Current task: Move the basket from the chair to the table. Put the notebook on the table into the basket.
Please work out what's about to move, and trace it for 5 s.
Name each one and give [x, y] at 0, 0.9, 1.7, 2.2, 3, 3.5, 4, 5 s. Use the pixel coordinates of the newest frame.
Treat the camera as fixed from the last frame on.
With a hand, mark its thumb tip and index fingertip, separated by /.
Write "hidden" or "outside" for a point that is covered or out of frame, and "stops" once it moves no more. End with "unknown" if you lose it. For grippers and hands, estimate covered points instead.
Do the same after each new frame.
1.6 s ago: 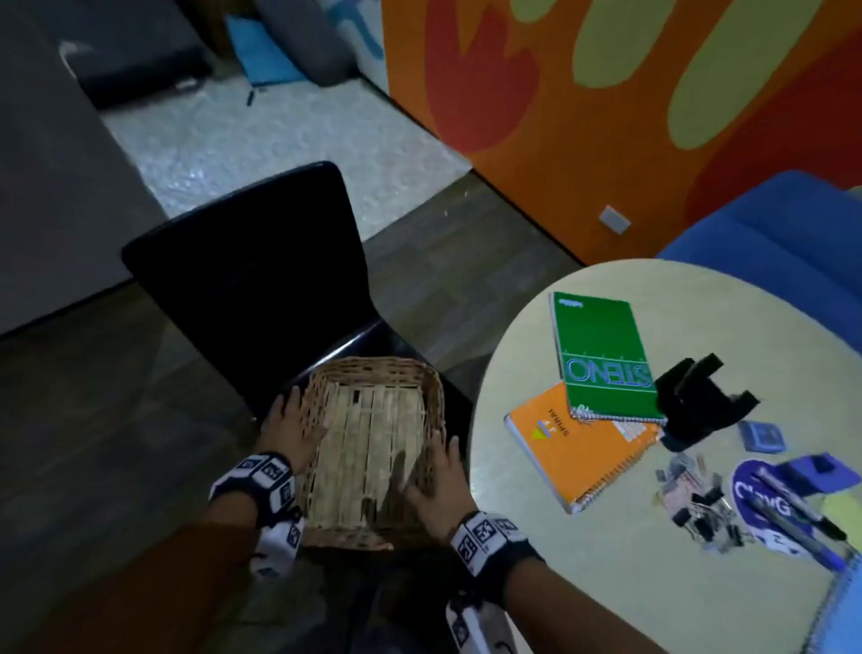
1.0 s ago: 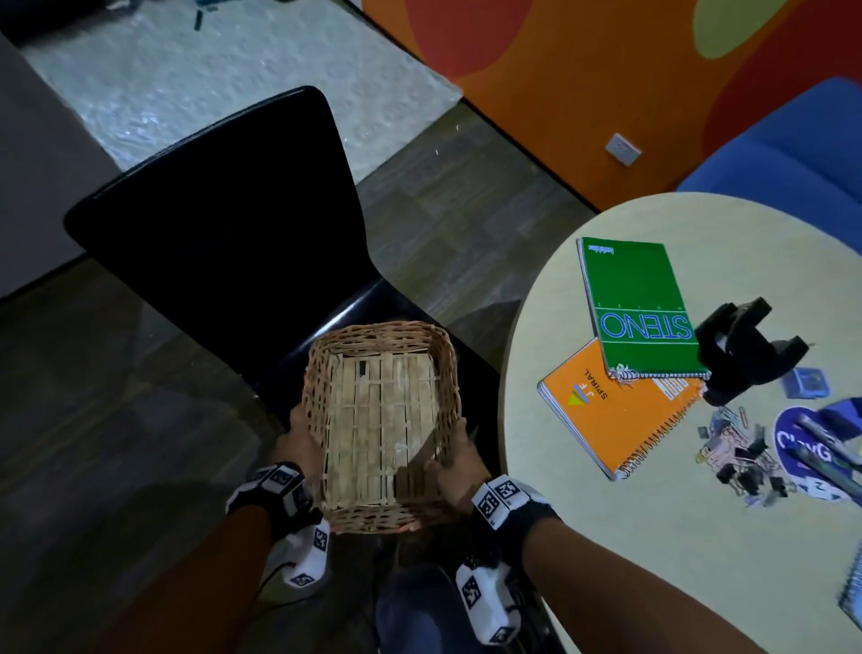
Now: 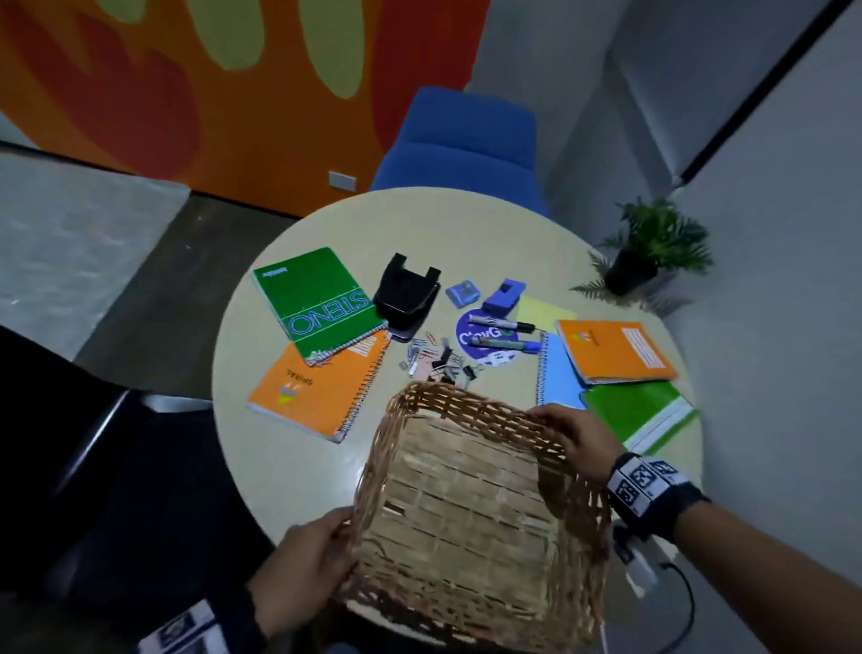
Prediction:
wicker basket: [474, 515] [492, 514] stops
green steno notebook: [319, 303] [319, 303] [316, 309] [407, 339] [541, 521] [526, 524] [522, 606] [522, 606]
orange spiral notebook: [614, 351] [614, 351] [614, 351] [614, 351] [614, 351] [614, 351] [614, 351] [637, 374]
left hand: [366, 543]/[379, 518] [310, 334]/[311, 340] [277, 339]/[275, 334] [389, 415]/[377, 394] [487, 535]/[485, 472] [475, 544]/[500, 491] [591, 402]/[585, 386] [602, 343]/[613, 345]
right hand: [549, 432]/[527, 418] [428, 317]/[423, 299] [364, 330]/[378, 314] [495, 372]/[505, 360] [593, 549]/[596, 489] [560, 590]/[553, 546] [662, 390]/[658, 398] [681, 398]/[684, 379]

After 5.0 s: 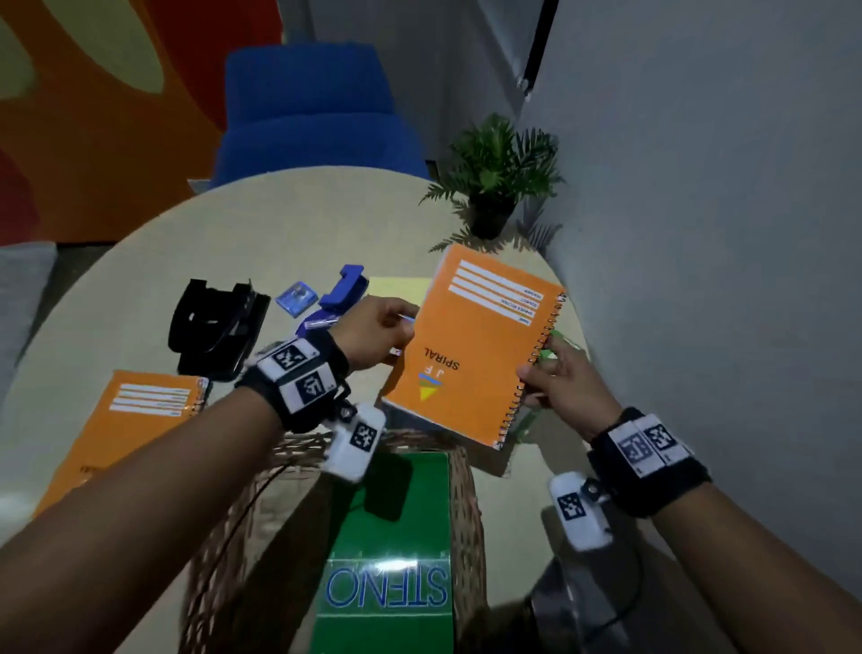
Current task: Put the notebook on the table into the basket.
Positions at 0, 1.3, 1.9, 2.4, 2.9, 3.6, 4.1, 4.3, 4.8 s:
orange spiral notebook: [474, 345] [383, 541] [383, 541] [383, 541] [383, 541] [383, 541] hidden hidden hidden
orange spiral notebook: [119, 434] [119, 434] [145, 462] [141, 466] [137, 466] [82, 500] [376, 526] [394, 531] [385, 448]
light green spiral notebook: [545, 367] [545, 367] [530, 356] [516, 345] [387, 527] [370, 558] [309, 527] stops
left hand: [411, 329]/[426, 326] [152, 415]/[146, 414] [159, 481]/[91, 500] [127, 490]/[87, 507] [128, 485]/[90, 499] [29, 511]/[16, 505] [334, 518]/[337, 491] [375, 544]/[350, 510] [360, 488]/[342, 475]
right hand: [517, 365]/[515, 341] [505, 384]/[532, 398] unknown

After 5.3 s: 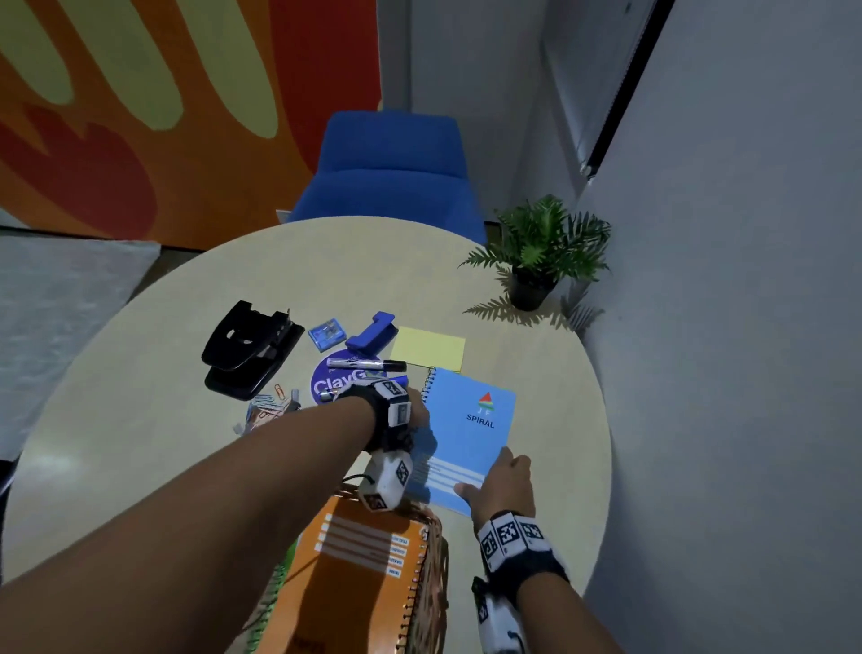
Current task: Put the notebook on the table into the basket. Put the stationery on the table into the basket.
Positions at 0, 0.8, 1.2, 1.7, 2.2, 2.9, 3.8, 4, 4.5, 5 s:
blue spiral notebook: [461, 438] [342, 600] [341, 627] [352, 638] stops
black hole punch: [250, 349] [250, 349] [250, 349] [249, 341] [239, 330] outside outside outside [174, 652] [174, 652]
small blue hole punch: [372, 334] [372, 334] [372, 334] [372, 334] [372, 334] [372, 334] [306, 333] [212, 482] [216, 564] [228, 559]
left hand: [421, 430]/[416, 419] [301, 576]/[311, 543] [301, 622]/[308, 533] [215, 359]/[214, 374] [180, 329]/[190, 324] [98, 652]/[131, 628] [134, 644]/[151, 630] [126, 652]/[144, 627] [26, 580]/[38, 562] [240, 402]/[248, 388]
right hand: [460, 483]/[500, 457] [397, 641]/[411, 531] outside/[339, 589] outside/[329, 607] outside/[302, 617] [381, 334]/[398, 325] [328, 337]/[314, 313] [237, 474]/[207, 456] [242, 545]/[201, 533] [247, 516]/[241, 488]

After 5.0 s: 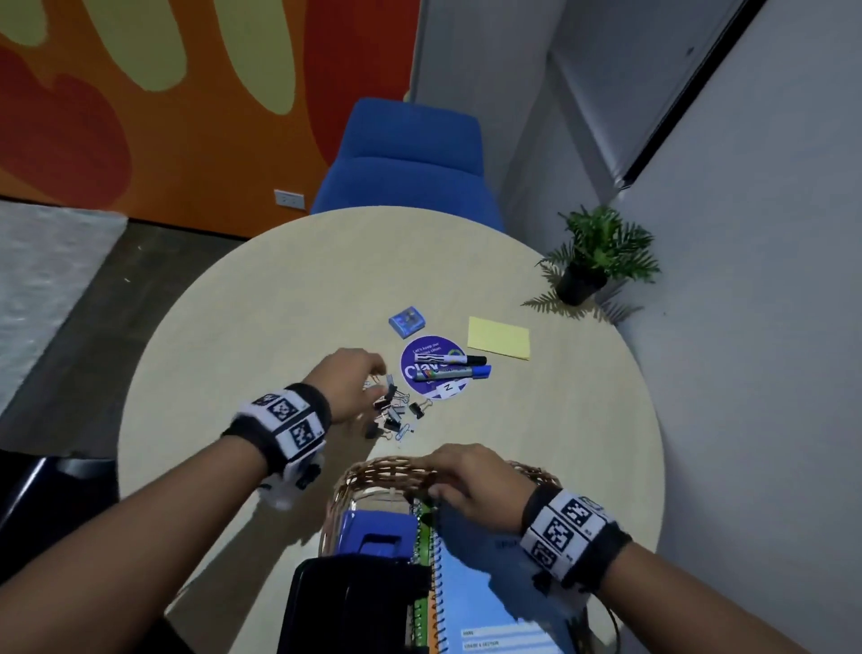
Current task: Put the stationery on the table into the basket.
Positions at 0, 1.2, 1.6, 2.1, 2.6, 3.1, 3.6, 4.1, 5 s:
pair of markers: [451, 365] [438, 480] [381, 553] [374, 550] stops
small blue staple box: [407, 321] [407, 321] [407, 321] [407, 321] [407, 323] [396, 372] [384, 453] [380, 490] [374, 503]
left hand: [385, 385]/[382, 372] [379, 482]/[399, 472] [335, 566]/[355, 537] [347, 546]/[381, 507] [329, 373]/[329, 359] [400, 379]/[380, 364] [365, 460]/[392, 431] [366, 495]/[390, 480] [321, 584]/[356, 547]
right hand: [429, 485]/[408, 462] [588, 524]/[573, 499] [563, 544]/[550, 512] [537, 447]/[528, 425] [422, 332]/[402, 304] [397, 394]/[384, 353] [504, 344]/[509, 318] [520, 352]/[522, 341] [437, 485]/[416, 486]

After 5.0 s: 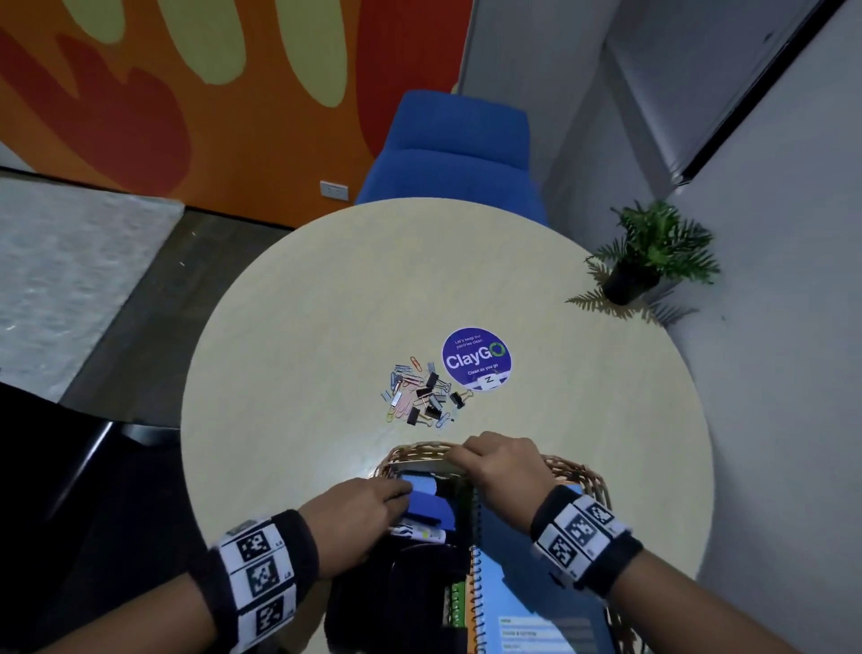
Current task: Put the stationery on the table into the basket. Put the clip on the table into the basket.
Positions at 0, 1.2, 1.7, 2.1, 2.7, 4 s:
black binder clip: [457, 399] [459, 399] [488, 376] [555, 512] [563, 550] [563, 550]
black binder clip: [414, 415] hidden hidden [491, 449] [497, 550] [497, 550]
black binder clip: [432, 411] [432, 411] [432, 411] [432, 411] [432, 411] [528, 408]
left hand: [365, 557]/[399, 526] [418, 413]/[422, 417] [414, 390]/[424, 395] [491, 439]/[504, 450] [444, 391]/[445, 399] [432, 402]/[429, 398]
right hand: [481, 472]/[460, 471] [466, 397]/[466, 392] [506, 376]/[502, 378] [586, 482]/[572, 485] [533, 415]/[518, 405] [552, 402]/[541, 405]

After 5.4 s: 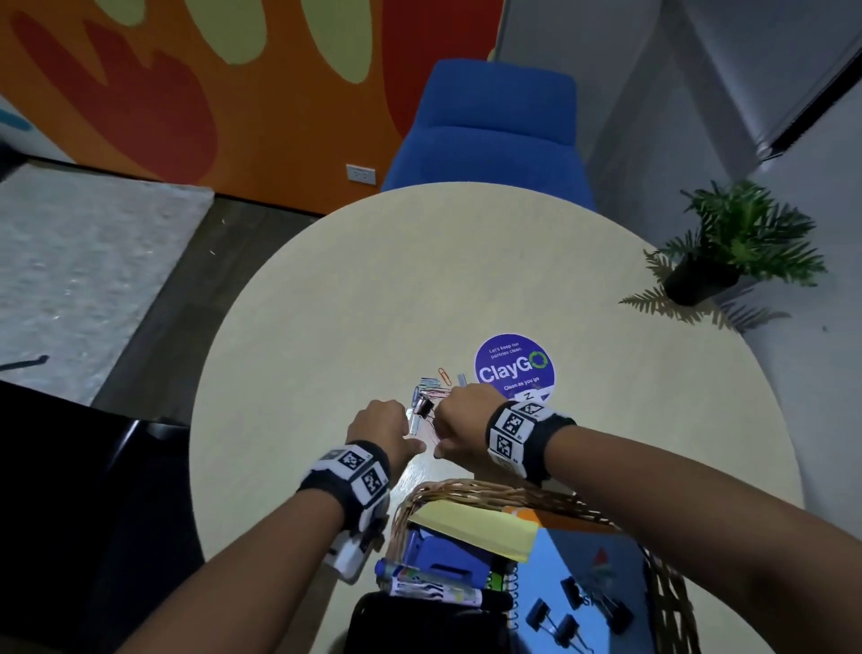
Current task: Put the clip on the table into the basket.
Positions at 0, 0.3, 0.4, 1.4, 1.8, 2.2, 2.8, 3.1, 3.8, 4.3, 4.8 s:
black binder clip: [426, 407] [426, 407] [426, 407] [426, 407] [426, 407] [424, 401] [432, 379] [522, 373] [613, 518] [613, 599] [613, 599]
left hand: [426, 445]/[403, 440] [413, 437]/[407, 437] [405, 432]/[405, 433] [552, 552]/[572, 540] [444, 440]/[438, 434] [422, 418]/[412, 414] [384, 404]/[392, 405] [419, 416]/[425, 417] [531, 497]/[541, 485] [382, 429]/[380, 424] [390, 402]/[383, 399]
right hand: [433, 447]/[453, 437] [449, 431]/[453, 425] [451, 421]/[456, 414] [628, 579]/[608, 566] [567, 474]/[547, 456] [439, 413]/[435, 403] [435, 383]/[433, 375] [533, 379]/[523, 366] [654, 532]/[638, 522] [571, 464]/[561, 461] [503, 474]/[505, 468]

